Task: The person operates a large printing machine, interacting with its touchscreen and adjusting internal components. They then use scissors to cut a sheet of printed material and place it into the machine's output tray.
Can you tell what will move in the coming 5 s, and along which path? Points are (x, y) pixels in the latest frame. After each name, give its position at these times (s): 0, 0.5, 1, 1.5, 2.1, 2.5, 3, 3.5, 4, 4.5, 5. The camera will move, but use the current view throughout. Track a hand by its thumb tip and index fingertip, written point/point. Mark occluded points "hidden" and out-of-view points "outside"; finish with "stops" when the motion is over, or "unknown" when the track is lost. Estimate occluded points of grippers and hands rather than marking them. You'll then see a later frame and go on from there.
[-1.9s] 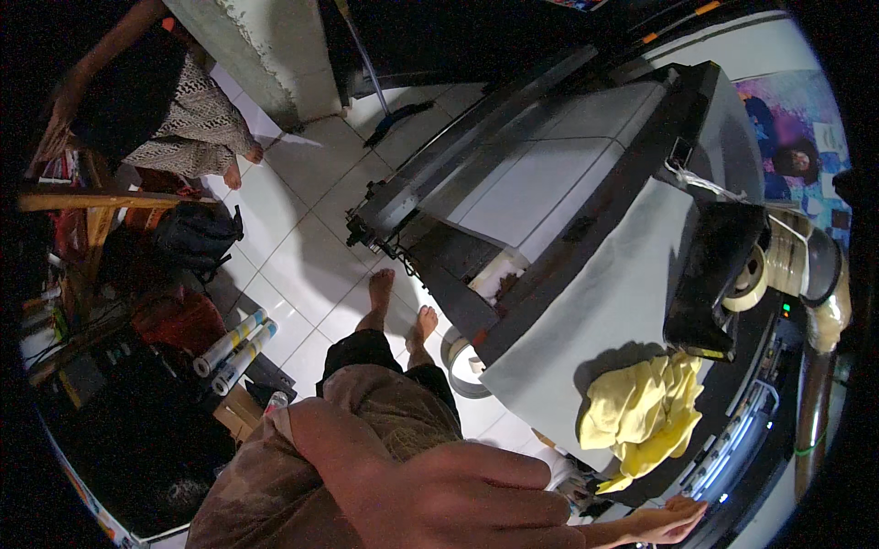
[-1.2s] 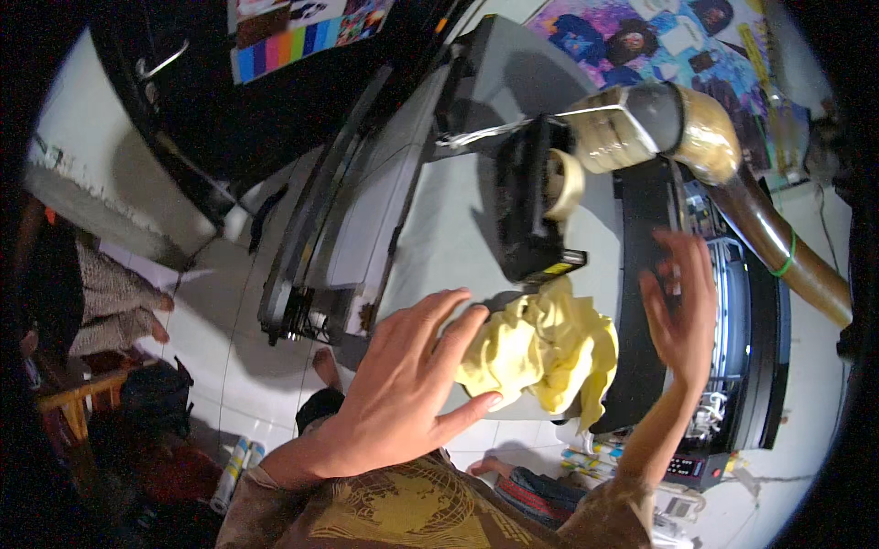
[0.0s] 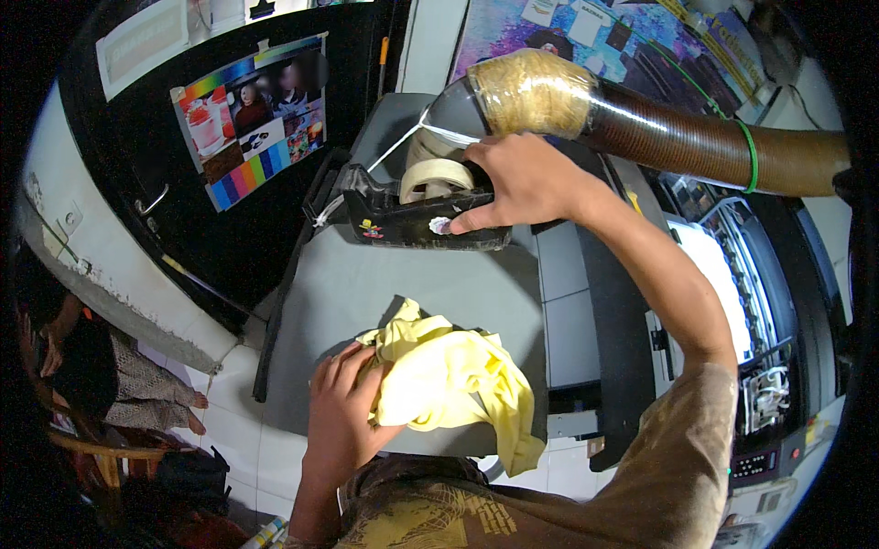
crumpled yellow cloth: (442, 376) (431, 369) (403, 351) (461, 332) (441, 349) stops
black tape dispenser with roll: (426, 213) (430, 238) stops
left hand: (403, 414)/(385, 365) (381, 388)/(364, 344) (334, 368)/(327, 326) (361, 428)/(357, 371) (241, 409)/(234, 375) (246, 439)/(251, 434) (271, 475)/(273, 473) (256, 473)/(259, 472) (254, 474)/(256, 477) (218, 369)/(222, 373) (194, 297)/(203, 299)
right hand: (459, 230)/(481, 175) (451, 260)/(482, 200) (476, 390)/(465, 338) (406, 407)/(440, 340) (466, 480)/(495, 447) (406, 503)/(423, 486) (363, 507)/(371, 497) (366, 515)/(360, 499) (282, 420)/(289, 410) (244, 344)/(276, 343) (239, 262)/(280, 295)

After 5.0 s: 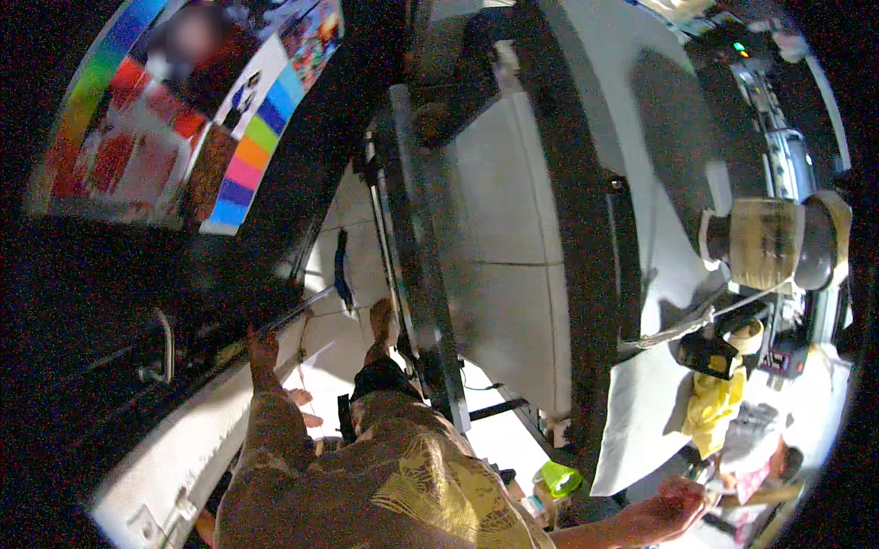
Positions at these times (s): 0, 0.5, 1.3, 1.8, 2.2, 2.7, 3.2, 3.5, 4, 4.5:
left hand: (250, 325)/(258, 317) (230, 330)/(241, 315) (288, 244)/(293, 249) (275, 222)/(274, 222) (276, 216)/(277, 222) (279, 220)/(275, 225) (283, 220)/(281, 225) (279, 228)/(277, 222) (287, 210)/(283, 213) (289, 202)/(286, 202)
right hand: (705, 507)/(693, 480) (687, 511)/(682, 487) (672, 497)/(669, 474) (634, 483)/(637, 465) (668, 421)/(669, 414) (727, 378)/(717, 372) (735, 350)/(720, 347) (744, 363)/(732, 350) (707, 342)/(685, 342) (623, 372)/(622, 360)

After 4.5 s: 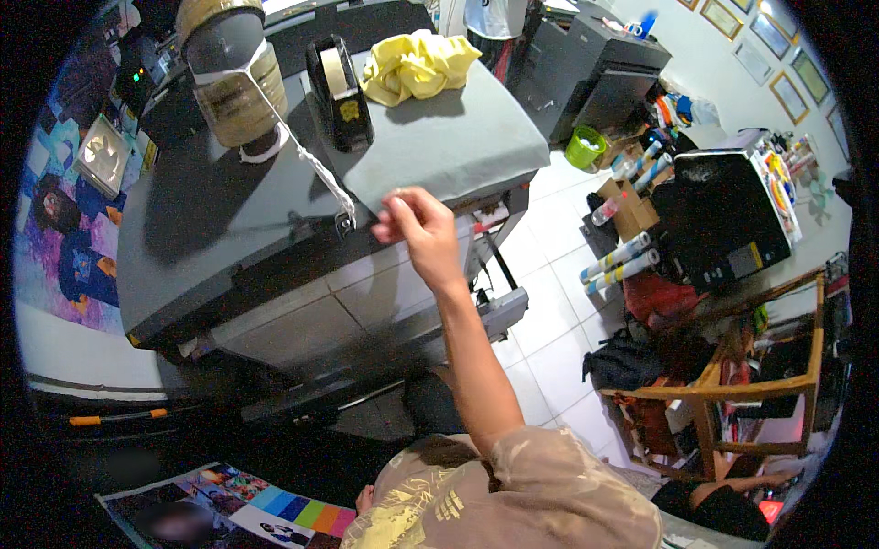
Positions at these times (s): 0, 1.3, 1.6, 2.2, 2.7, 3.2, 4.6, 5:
right hand: (393, 203)/(385, 204) (474, 227)/(485, 230) (472, 224)/(485, 230) (469, 222)/(481, 239) (470, 227)/(485, 241) (469, 238)/(488, 238) (345, 78)/(359, 87) (358, 76)/(352, 90)

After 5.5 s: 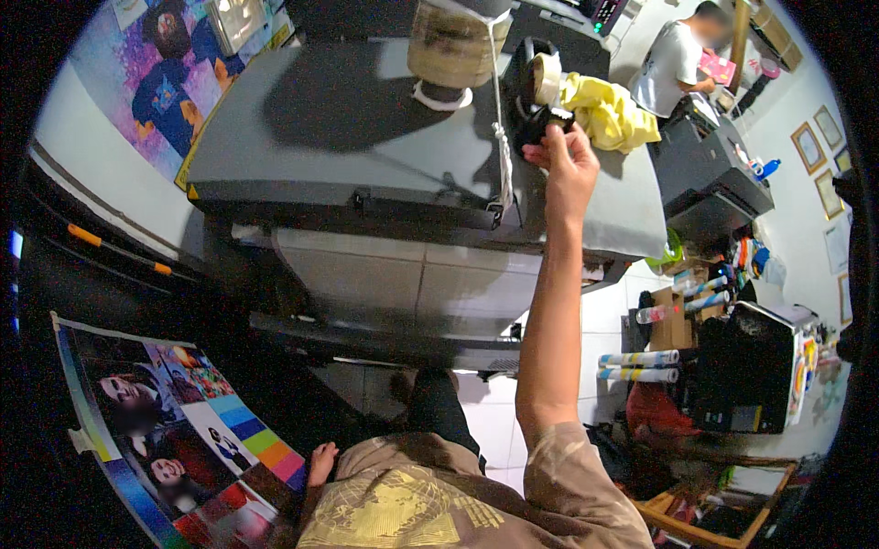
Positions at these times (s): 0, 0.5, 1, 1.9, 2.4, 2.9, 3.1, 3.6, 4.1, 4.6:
left hand: (331, 442)/(333, 447) (353, 375)/(353, 364) (394, 325)/(397, 320) (258, 251)/(277, 246) (264, 255)/(276, 250) (280, 235)/(282, 249) (281, 230)/(283, 248) (287, 236)/(292, 258) (287, 243)/(267, 266) (290, 244)/(265, 260)
right hand: (553, 126)/(546, 151) (540, 317)/(470, 286) (397, 384)/(388, 310) (408, 210)/(429, 196) (411, 208)/(435, 194) (412, 209)/(434, 196) (413, 209)/(434, 194) (412, 212)/(432, 196) stops

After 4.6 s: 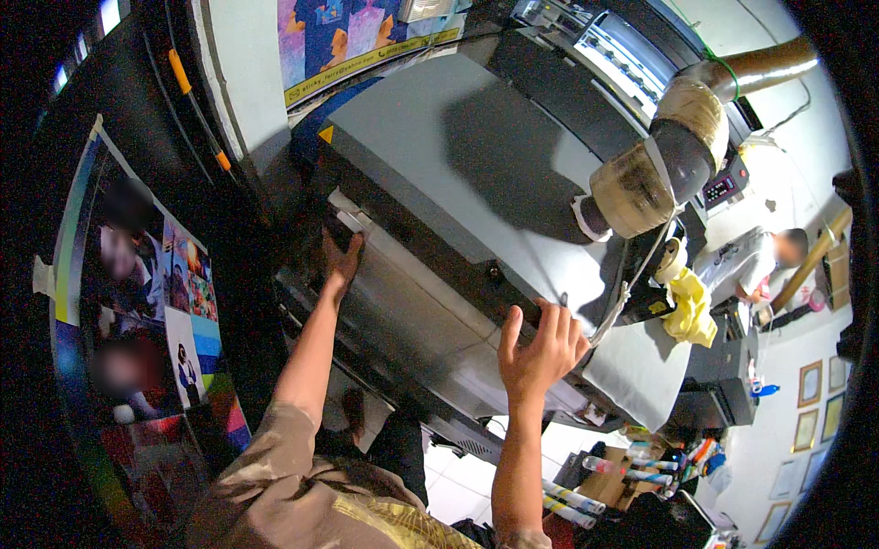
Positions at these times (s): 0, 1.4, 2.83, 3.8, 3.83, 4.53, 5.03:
left hand: (362, 234)/(325, 227) (365, 227)/(322, 226) (341, 227)/(323, 218) (342, 220)/(333, 212) (342, 220)/(333, 212) (323, 243)/(322, 234) (309, 320)/(311, 320)

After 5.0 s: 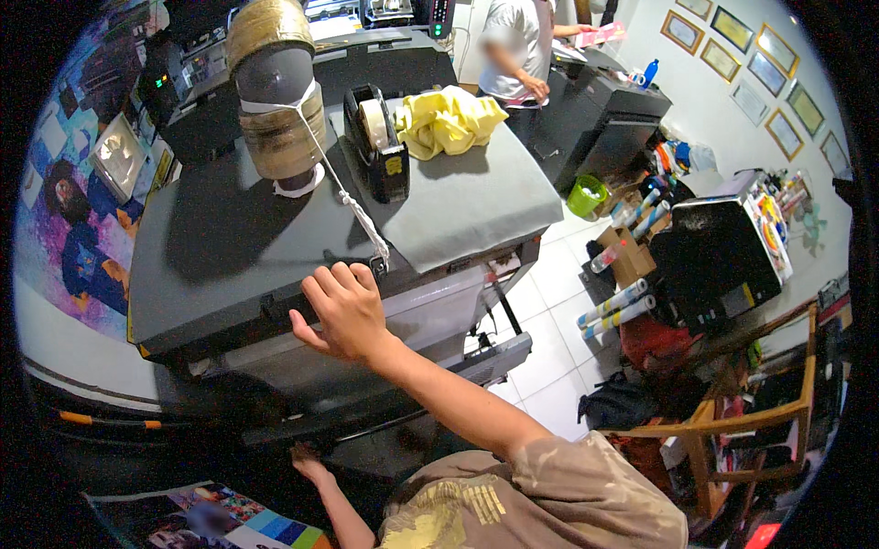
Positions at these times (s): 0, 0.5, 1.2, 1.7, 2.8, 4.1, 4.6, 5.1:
left hand: (296, 441)/(298, 439) (304, 423)/(310, 426) (321, 362)/(278, 350) (339, 358)/(297, 354) (327, 347)/(340, 334) (348, 380)/(348, 376) (372, 374)/(381, 379) (379, 369)/(379, 366)
right hand: (298, 312)/(316, 295) (374, 389)/(374, 373) (534, 408)/(533, 413) (550, 385)/(549, 390) (552, 375)/(552, 382) (475, 296)/(488, 301) (508, 339)/(515, 343) (522, 348)/(522, 342)

